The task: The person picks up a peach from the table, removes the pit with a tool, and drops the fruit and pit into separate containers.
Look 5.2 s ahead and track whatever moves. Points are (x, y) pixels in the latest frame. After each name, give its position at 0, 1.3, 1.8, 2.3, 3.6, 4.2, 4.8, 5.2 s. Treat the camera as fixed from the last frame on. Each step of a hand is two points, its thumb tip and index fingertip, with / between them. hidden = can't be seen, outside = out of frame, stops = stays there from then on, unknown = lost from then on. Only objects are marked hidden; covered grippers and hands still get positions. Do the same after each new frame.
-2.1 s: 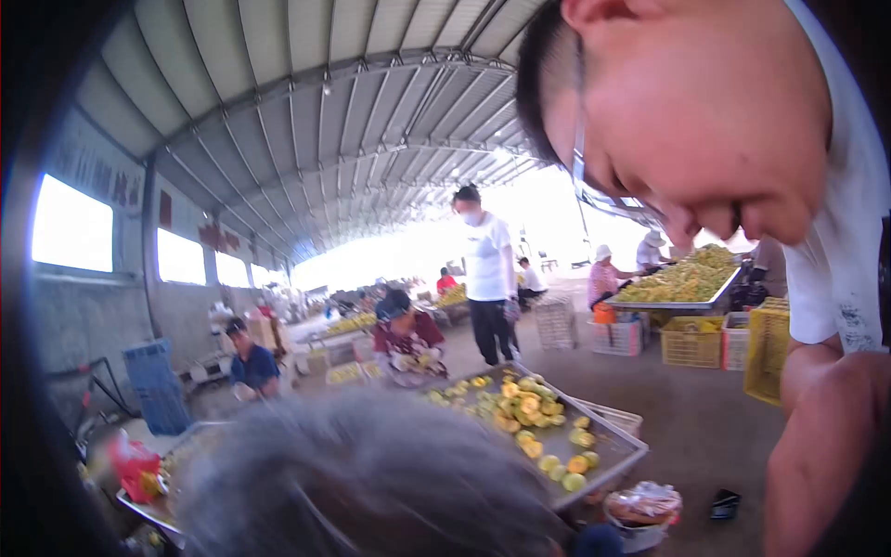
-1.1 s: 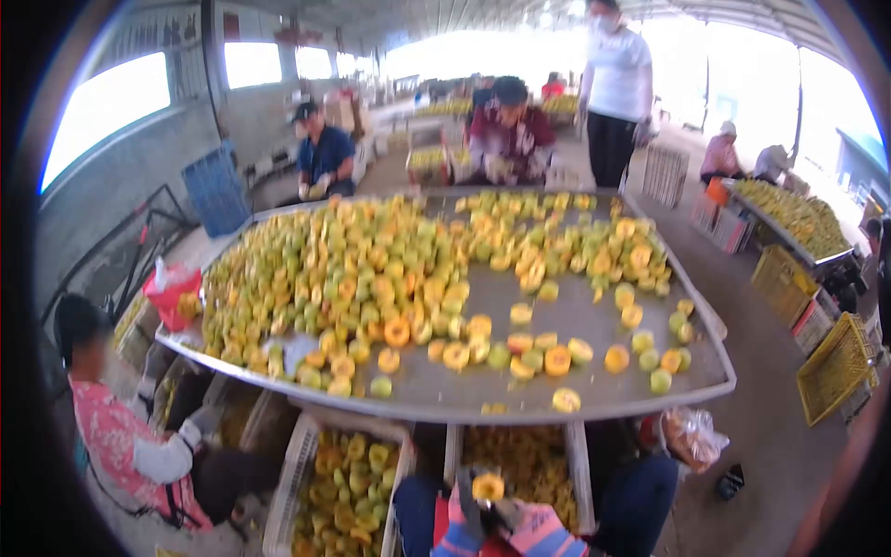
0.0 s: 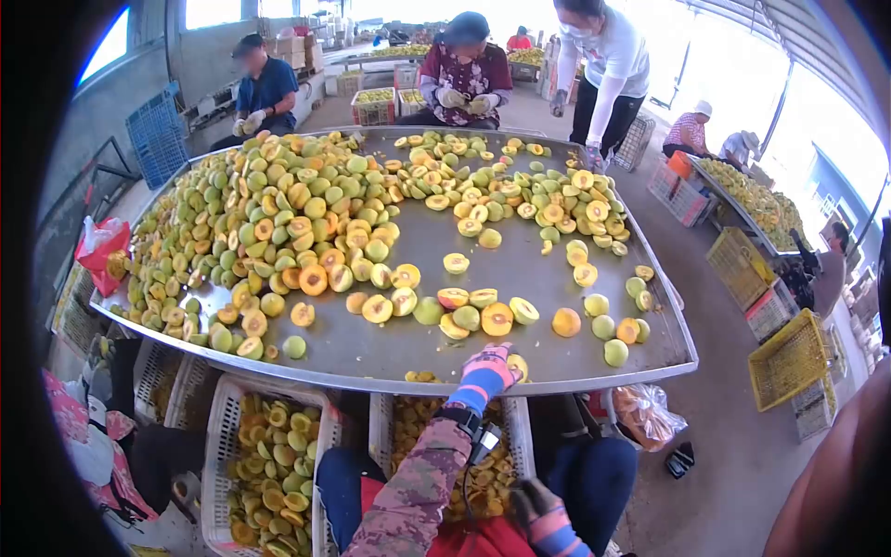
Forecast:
green-handled pitting tool: hidden (430, 505) (433, 506) (432, 511) (417, 515) (446, 509) (477, 505) (467, 466)
yellow-green peach half: (515, 368) (422, 491) (429, 494) (426, 499) (397, 491) (354, 481) hidden hidden
yellow peach half with red center: (377, 309) (377, 309) (377, 309) (377, 309) (377, 309) (377, 309) (377, 305) (419, 408)
left hand: (521, 368)/(502, 345) (396, 473)/(414, 466) (407, 473)/(431, 475) (404, 468)/(432, 482) (349, 460)/(384, 469) (324, 463)/(343, 456) (386, 309)/(367, 292) (407, 391)/(419, 377)
right hand: (514, 499)/(516, 490) (441, 533)/(431, 513) (434, 528)/(425, 509) (426, 530)/(416, 519) (424, 527)/(432, 512) (446, 533)/(442, 514) (478, 517)/(470, 501) (472, 483)/(474, 468)

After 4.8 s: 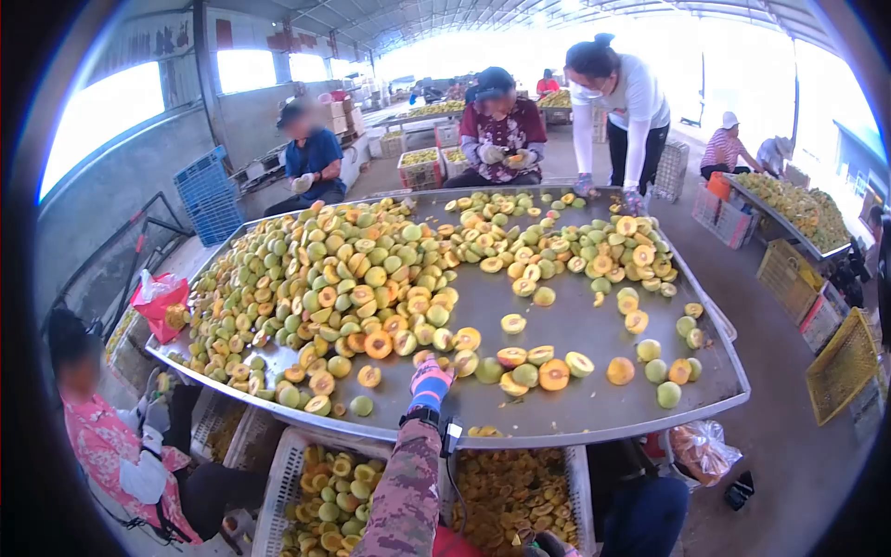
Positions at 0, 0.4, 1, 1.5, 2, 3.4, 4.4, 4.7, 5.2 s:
green-handled pitting tool: (530, 544) (521, 508) (501, 530) (499, 541) (503, 544) (506, 536) (540, 503) (518, 505) (527, 529)
yellow peach half with red center: (440, 366) (483, 465) (489, 546) (490, 553) (498, 554) (374, 517) hidden hidden hidden
orange peach half: (422, 358) (422, 358) (422, 358) (422, 358) (422, 358) (422, 358) (461, 421) (491, 491) (511, 530)
left hand: (449, 369)/(430, 354) (469, 444)/(480, 432) (467, 522)/(490, 513) (464, 516)/(493, 521) (474, 520)/(502, 526) (377, 500)/(382, 488) (465, 422)/(464, 403) (492, 490)/(498, 469) (510, 538)/(516, 515)
right hand: (530, 555)/(524, 541) (525, 523)/(528, 510) (497, 543)/(510, 527) outside/(492, 544) outside/(487, 551) (506, 550)/(509, 541) (540, 530)/(538, 518) (515, 529)/(514, 517) (522, 547)/(513, 545)

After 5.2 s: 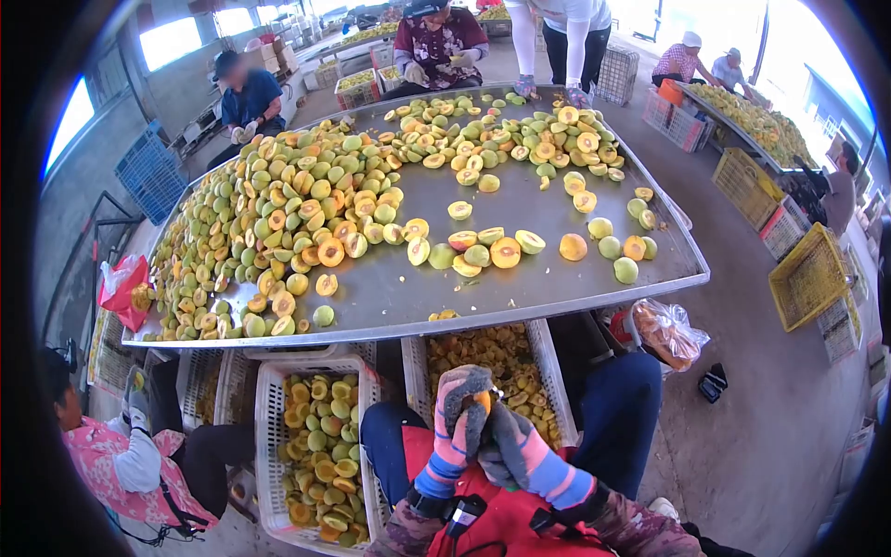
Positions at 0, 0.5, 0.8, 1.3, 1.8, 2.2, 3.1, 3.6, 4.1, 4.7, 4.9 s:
green-handled pitting tool: (497, 400) (474, 420) (483, 411) (509, 423) (529, 432) (480, 396) (495, 395) (502, 407) (474, 371) (465, 416) (466, 423)
orange peach half: (480, 401) (451, 411) (465, 416) (477, 407) (427, 390) (448, 405) hidden hidden hidden hidden hidden
pale yellow peach half: (418, 251) (418, 251) (418, 251) (418, 251) (418, 251) (418, 251) (418, 251) (412, 238) (450, 356) (440, 411) (441, 408)
left hand: (480, 408)/(481, 381) (420, 385)/(452, 390) (438, 399)/(457, 399) (426, 385)/(473, 386) (406, 374)/(425, 368) (444, 406)/(444, 391) (317, 380)/(324, 377) (427, 246)/(402, 239) (470, 359)/(444, 332) (398, 395)/(440, 387) (400, 386)/(437, 386)
right hand: (495, 420)/(487, 422) (480, 440)/(479, 427) (491, 447)/(484, 422) (483, 449)/(477, 428) (525, 441)/(532, 427) (464, 418)/(470, 399) (484, 414)/(492, 401) (500, 420)/(508, 409) (476, 387)/(481, 370) (464, 433)/(473, 410) (465, 441)/(469, 416)

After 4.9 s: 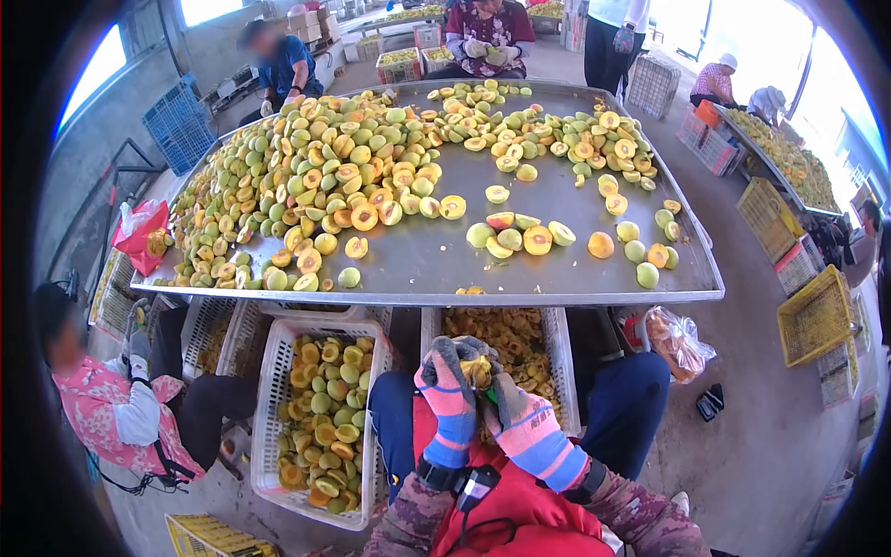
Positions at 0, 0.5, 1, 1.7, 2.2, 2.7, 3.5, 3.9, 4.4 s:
green-handled pitting tool: (490, 393) (493, 407) (480, 420) (473, 396) (499, 401) (534, 393) (516, 378) (503, 395) (539, 344)
pale yellow peach half: (476, 372) (474, 375) (472, 377) (461, 378) (396, 366) hidden hidden hidden hidden
green peach half: (479, 235) (479, 235) (479, 235) (479, 235) (479, 235) (488, 234) (503, 361) (493, 374) (483, 363)
left hand: (438, 345)/(471, 351) (481, 357)/(497, 374) (437, 330)/(463, 352) (415, 359)/(454, 359) (399, 370)/(390, 349) (485, 244)/(491, 220) (499, 351)/(502, 336) (453, 354)/(489, 352) (485, 363)/(479, 340)
right hand: (487, 411)/(494, 386) (490, 422)/(490, 401) (481, 437)/(472, 432) (483, 416)/(489, 395) (497, 420)/(503, 410) (531, 402)/(533, 392) (513, 390)/(525, 382) (498, 407)/(502, 392) (533, 368)/(531, 357)

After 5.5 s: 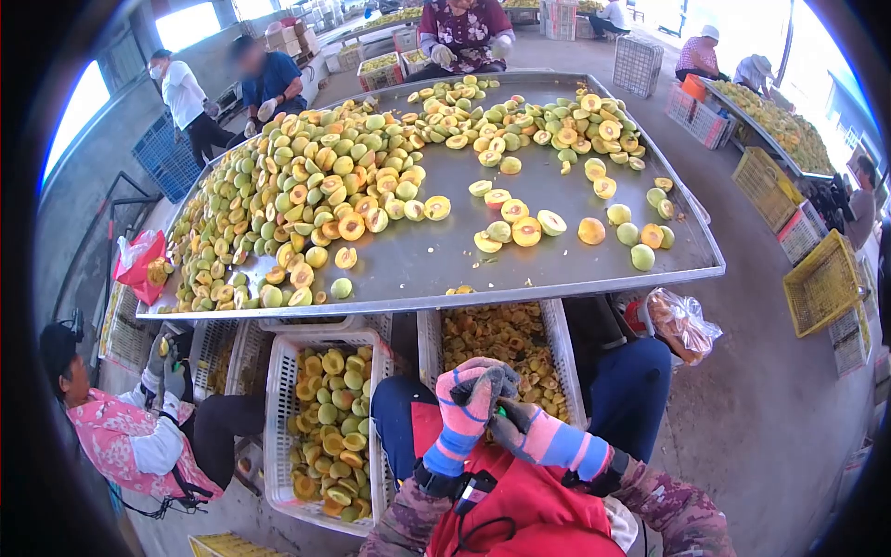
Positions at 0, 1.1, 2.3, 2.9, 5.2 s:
green-handled pitting tool: (500, 411) (465, 406) (529, 372) (533, 355) (507, 404)
green-skinned peach half: (498, 231) (498, 231) (498, 231) (456, 272) hidden
left hand: (492, 369)/(505, 377) (425, 361)/(451, 361) (351, 290)/(347, 281) (452, 262)/(443, 257) (335, 383)/(327, 377)
right hand: (491, 424)/(486, 415) (474, 421)/(477, 402) (532, 385)/(533, 382) (536, 381)/(538, 372) (505, 409)/(509, 399)

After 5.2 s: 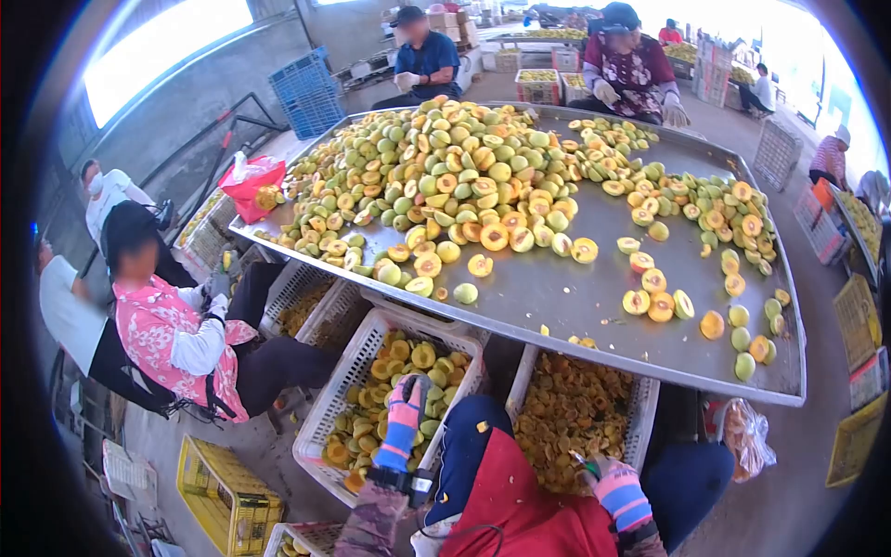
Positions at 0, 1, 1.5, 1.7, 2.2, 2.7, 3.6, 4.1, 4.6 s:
green-handled pitting tool: (585, 465) (612, 450) (669, 456) (643, 435) (561, 459) (574, 468) (592, 478) (608, 454) (641, 455)
yellow-green peach half: hidden (680, 331) (681, 336) (617, 391) (561, 443) (547, 458) (512, 426) hidden hidden
yellow peach half: (636, 301) (636, 301) (636, 301) (636, 301) (636, 301) (636, 301) (636, 301) (636, 301) (619, 306)
left hand: (431, 386)/(424, 376) (641, 311)/(634, 291) (692, 340)/(689, 329) (633, 385)/(632, 370) (563, 455)/(559, 442) (506, 427)/(551, 446) (498, 410)/(519, 408) (463, 341)/(460, 325) (628, 315)/(615, 295)
right hand: (581, 470)/(588, 461) (602, 462)/(611, 451) (653, 470)/(658, 464) (636, 458)/(640, 446) (571, 476)/(582, 468) (552, 479)/(555, 470) (586, 486)/(592, 479) (606, 469)/(612, 466) (635, 470)/(637, 463)

